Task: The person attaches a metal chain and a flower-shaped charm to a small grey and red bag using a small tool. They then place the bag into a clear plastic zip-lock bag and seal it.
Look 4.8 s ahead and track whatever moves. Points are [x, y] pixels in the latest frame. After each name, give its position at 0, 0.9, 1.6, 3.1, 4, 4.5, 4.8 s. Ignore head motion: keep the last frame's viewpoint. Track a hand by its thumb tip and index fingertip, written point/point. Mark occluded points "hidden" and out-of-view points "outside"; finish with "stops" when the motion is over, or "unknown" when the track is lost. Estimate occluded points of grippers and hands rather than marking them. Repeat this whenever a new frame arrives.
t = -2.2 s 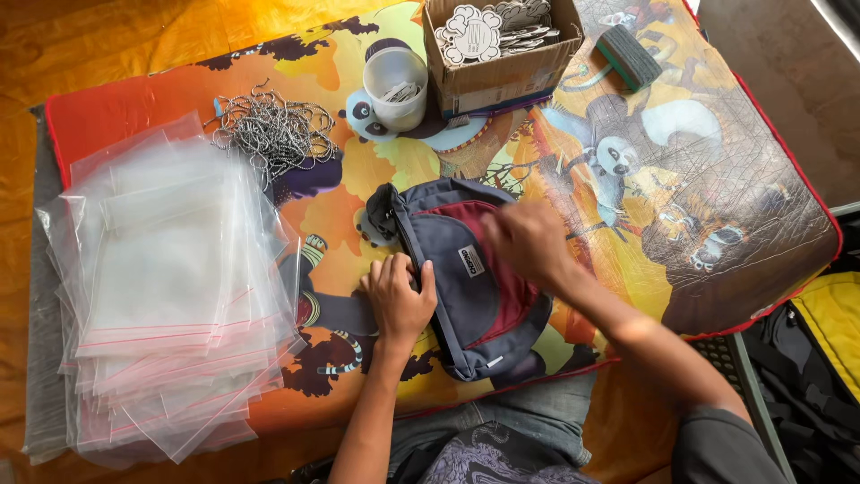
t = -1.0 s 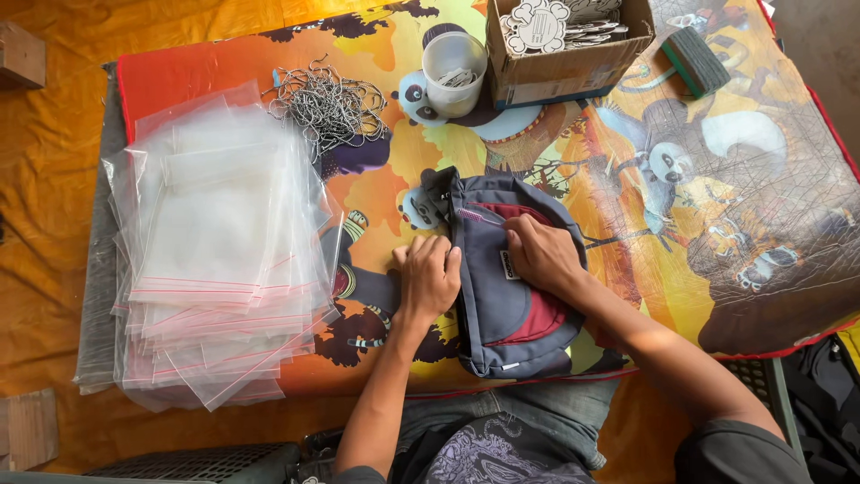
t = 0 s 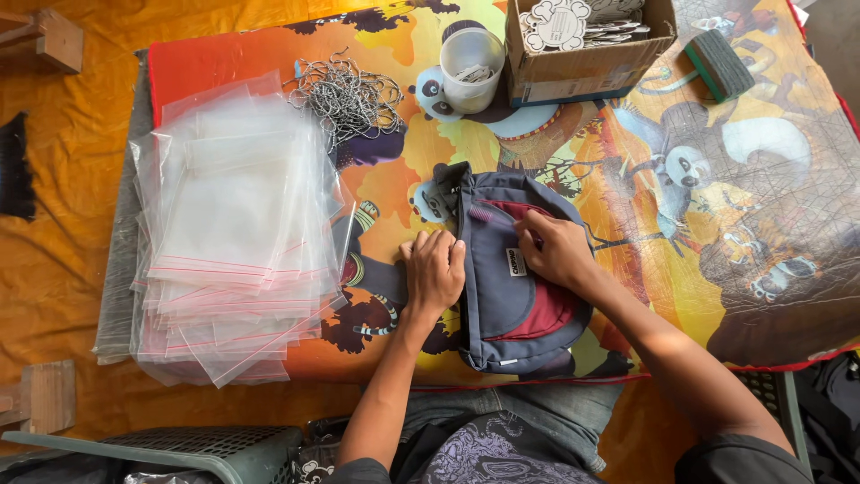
purple toothbrush: [508, 225] [506, 223] [505, 239] [514, 274] [517, 294] [506, 328] [506, 336]
left hand: [462, 243]/[454, 258] [463, 216]/[455, 233] [464, 216]/[457, 233] [468, 284]/[459, 298] [466, 285]/[451, 300] [459, 297]/[452, 311] [457, 290]/[451, 305]
right hand: [523, 234]/[521, 233] [523, 225]/[529, 226] [520, 235]/[531, 240] [528, 282]/[529, 272] [536, 299]/[540, 300] [523, 323]/[535, 333] [521, 334]/[535, 337]

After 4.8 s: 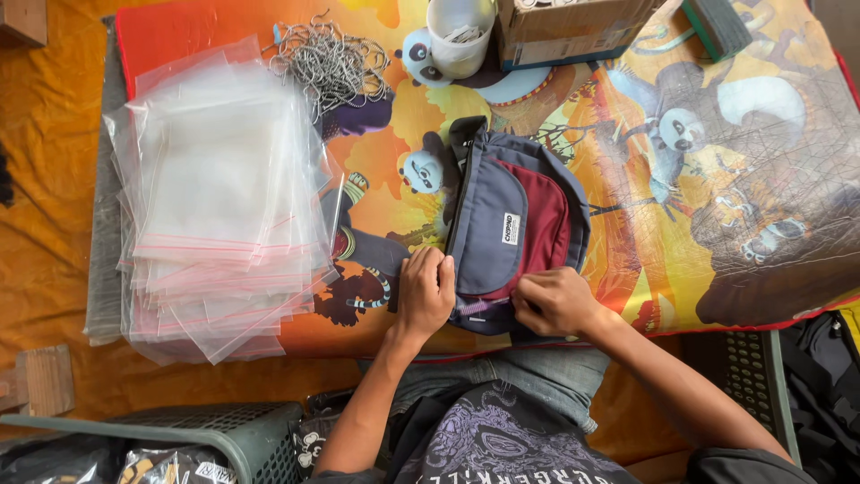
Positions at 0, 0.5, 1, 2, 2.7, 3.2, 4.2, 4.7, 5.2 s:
purple toothbrush: [499, 302] [534, 246] [513, 323] [552, 321] [540, 300] [591, 301] [623, 271] [598, 227] [551, 169]
left hand: [448, 259]/[443, 275] [465, 257]/[459, 242] [473, 237]/[481, 238] [517, 289]/[505, 288] [510, 290]/[502, 287] [507, 294]/[500, 289] [538, 221]/[545, 208] [535, 213]/[559, 185] [540, 212]/[555, 193]
right hand: [513, 300]/[527, 302] [556, 264]/[558, 250] [541, 329]/[534, 323] [574, 331]/[581, 336] [561, 311]/[564, 317] [617, 313]/[614, 312] [642, 292]/[644, 284] [610, 244]/[611, 235] [561, 183]/[557, 179]

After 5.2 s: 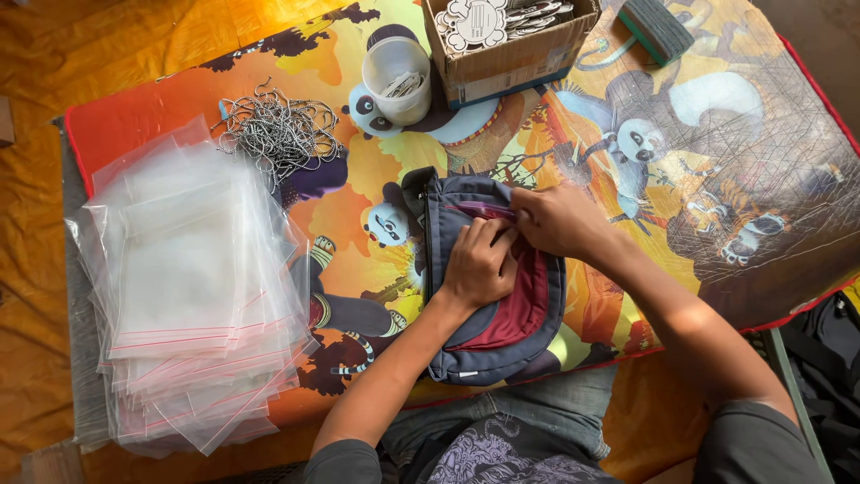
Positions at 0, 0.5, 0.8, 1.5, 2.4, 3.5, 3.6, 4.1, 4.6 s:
purple toothbrush: [511, 206] [550, 229] [486, 189] [531, 160] [573, 244] [554, 357] [561, 323] [503, 342] [540, 245]
left hand: [506, 252]/[518, 232] [506, 253]/[518, 232] [504, 251]/[513, 233] [503, 253]/[515, 232] [506, 253]/[520, 219] [507, 254]/[523, 216] [495, 250]/[500, 237] [445, 271]/[461, 256] [494, 305]/[470, 267]
right hand: [524, 219]/[519, 214] [570, 240]/[566, 231] [504, 192]/[495, 186] [553, 176]/[543, 173] [595, 268]/[587, 260] [573, 375]/[575, 362] [578, 343]/[586, 341] [530, 350]/[525, 347] [544, 268]/[554, 250]

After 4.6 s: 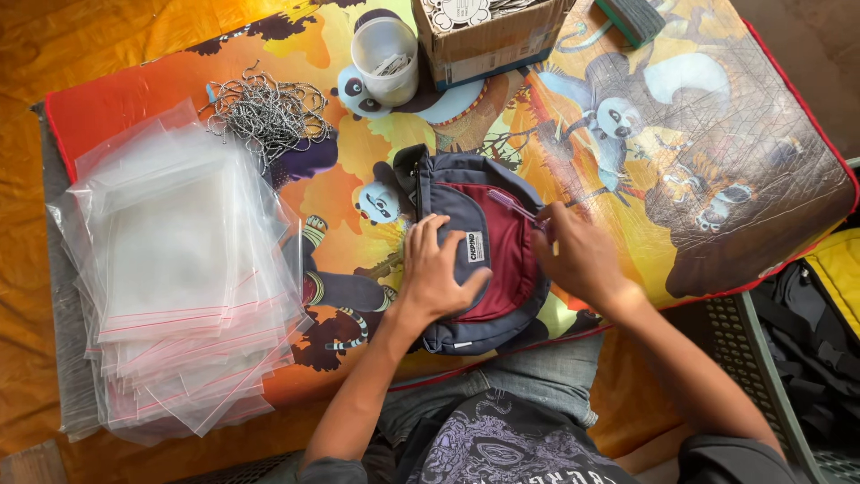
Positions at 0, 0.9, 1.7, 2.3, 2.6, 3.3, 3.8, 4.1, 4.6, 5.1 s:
grey and red bag: [481, 251] [485, 246] [489, 244] [484, 249] [487, 259] [479, 266] [477, 268] [480, 273] [476, 259] [486, 254]
purple toothbrush: [528, 215] [547, 208] [475, 210] [479, 262] [491, 285] [464, 206] [500, 209] [483, 336] [518, 258] [540, 236]
left hand: [486, 272]/[461, 238] [423, 278]/[412, 288] [410, 242]/[398, 258] [400, 239]/[396, 257] [404, 241]/[398, 258] [399, 238]/[394, 257] [397, 236]/[396, 257] [400, 235]/[398, 254] [392, 224]/[398, 251] [502, 273]/[505, 237]
right hand: [533, 237]/[542, 219] [533, 237]/[560, 217] [486, 222]/[491, 226] [495, 270]/[499, 274] [516, 294]/[514, 296] [484, 222]/[477, 214] [523, 225]/[516, 217] [509, 345]/[499, 332] [523, 282]/[536, 265] [554, 252]/[556, 243]

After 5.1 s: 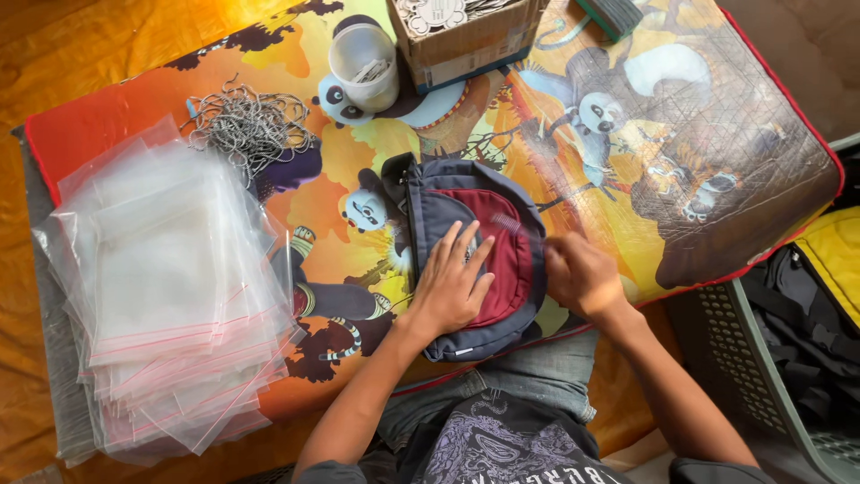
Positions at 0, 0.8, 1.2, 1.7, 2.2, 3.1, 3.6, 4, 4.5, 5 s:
grey and red bag: [474, 257] [473, 251] [467, 250] [462, 244] [461, 245] [461, 243] [461, 243] [471, 250] stops
purple toothbrush: [529, 235] [606, 274] [609, 281] [540, 287] [526, 313] [501, 374] [516, 366] [573, 289] [550, 254] [556, 260]
left hand: [491, 274]/[493, 239] [550, 313]/[528, 268] [519, 267]/[507, 263] [517, 253]/[502, 264] [509, 246]/[497, 261] [506, 246]/[497, 259] [508, 247]/[499, 260] [520, 238]/[535, 223] [509, 218]/[524, 221] [506, 206]/[521, 211]
right hand: [544, 250]/[545, 241] [614, 295]/[614, 285] [620, 304]/[620, 292] [551, 310]/[548, 300] [534, 336]/[539, 344] [516, 391]/[523, 395] [527, 378]/[526, 377] [581, 309]/[582, 301] [557, 265]/[556, 259] [564, 281]/[568, 283]

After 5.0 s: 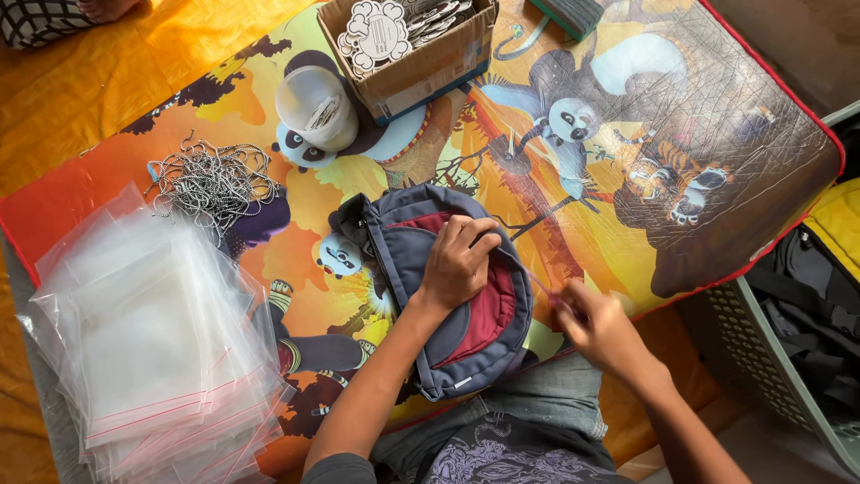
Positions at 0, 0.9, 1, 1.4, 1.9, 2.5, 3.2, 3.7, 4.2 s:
purple toothbrush: [543, 288] [554, 303] [535, 275] [532, 243] [528, 264] stops
left hand: [481, 241]/[497, 245] [486, 246]/[500, 250] [486, 247]/[500, 251] [489, 234]/[498, 212] [499, 210]/[485, 201] [491, 195]/[466, 191] [478, 211]/[458, 198] [470, 198]/[450, 192] [464, 203]/[442, 193]
right hand: [553, 309]/[558, 311] [562, 322]/[568, 317] [545, 293]/[549, 287] [522, 266]/[544, 254] [524, 275]/[544, 276] stops

